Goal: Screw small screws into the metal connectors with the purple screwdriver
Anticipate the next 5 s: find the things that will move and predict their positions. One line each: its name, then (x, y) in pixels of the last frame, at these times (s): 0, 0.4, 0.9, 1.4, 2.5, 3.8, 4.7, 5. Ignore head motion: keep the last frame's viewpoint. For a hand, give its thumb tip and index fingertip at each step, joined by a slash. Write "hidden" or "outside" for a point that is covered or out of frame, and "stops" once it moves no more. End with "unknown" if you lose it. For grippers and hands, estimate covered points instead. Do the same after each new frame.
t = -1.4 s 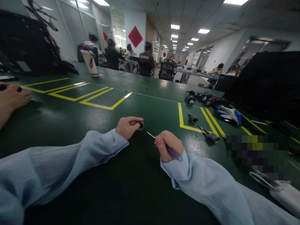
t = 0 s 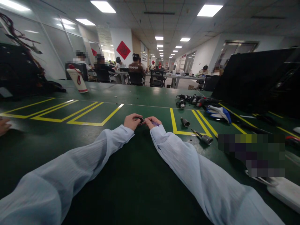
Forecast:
left hand: (141, 120)/(143, 117) (142, 120)/(144, 117) (142, 121)/(144, 118) (143, 120)/(144, 117) (142, 120)/(142, 117) (146, 126)/(145, 120) stops

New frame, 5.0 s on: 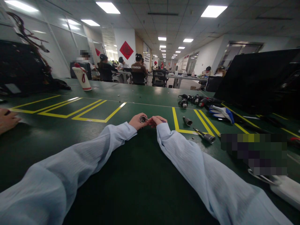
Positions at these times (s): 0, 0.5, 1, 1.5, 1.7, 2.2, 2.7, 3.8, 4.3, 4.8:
left hand: (149, 124)/(147, 120) (150, 124)/(147, 121) (150, 123)/(147, 120) (150, 124)/(147, 121) (150, 124)/(147, 121) (149, 124)/(147, 121) (150, 124)/(147, 121) (150, 125)/(147, 122) (150, 125)/(147, 121) (144, 121)/(148, 119)

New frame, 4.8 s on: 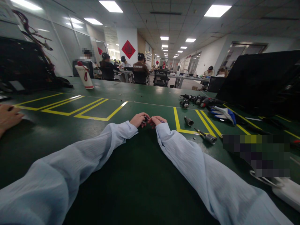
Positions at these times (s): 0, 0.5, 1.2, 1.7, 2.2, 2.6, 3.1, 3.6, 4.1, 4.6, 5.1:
left hand: (145, 120)/(149, 118) (146, 124)/(149, 119) (151, 123)/(149, 120) stops

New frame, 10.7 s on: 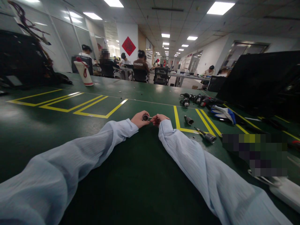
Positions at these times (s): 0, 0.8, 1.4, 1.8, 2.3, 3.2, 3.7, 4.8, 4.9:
metal connector: (145, 117) (145, 117) (144, 116) (139, 122) (139, 154) (141, 152) (137, 147) (139, 151) (139, 151)
purple screwdriver: (156, 118) (155, 119) (160, 118) (164, 120) (163, 135) (168, 150) (169, 151) (164, 168) (164, 168)
left hand: (150, 122)/(149, 118) (152, 122)/(149, 118) (150, 116)/(149, 118) (144, 127)/(144, 120) (142, 159)/(150, 146) (143, 168)/(153, 164) (138, 147)/(142, 141) (142, 155)/(145, 142) (142, 156)/(144, 143)
right hand: (155, 114)/(153, 118) (153, 116)/(152, 118) (160, 113)/(157, 118) (164, 113)/(161, 119) (154, 128)/(152, 131) (156, 143)/(153, 144) (156, 142)/(158, 157) (148, 161)/(148, 164) (147, 162)/(148, 164)

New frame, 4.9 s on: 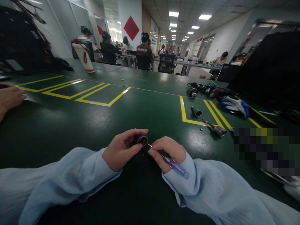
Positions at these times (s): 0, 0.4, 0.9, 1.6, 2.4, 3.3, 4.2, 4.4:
purple screwdriver: (169, 161) (167, 164) (170, 161) (170, 150) (169, 156) (166, 167) (169, 162) (168, 161)
left hand: (145, 146)/(148, 133) (144, 145)/(146, 137) (144, 145)/(146, 138) (143, 145)/(147, 136) (142, 143)/(143, 132) (142, 141)/(141, 131) (145, 146)/(145, 136) (143, 144)/(144, 138)
right hand: (150, 153)/(152, 156) (147, 156)/(148, 157) (151, 152)/(152, 158) (151, 142)/(154, 158) (150, 148)/(152, 161) (146, 158)/(148, 165) (150, 149)/(148, 153) (150, 149)/(148, 153)

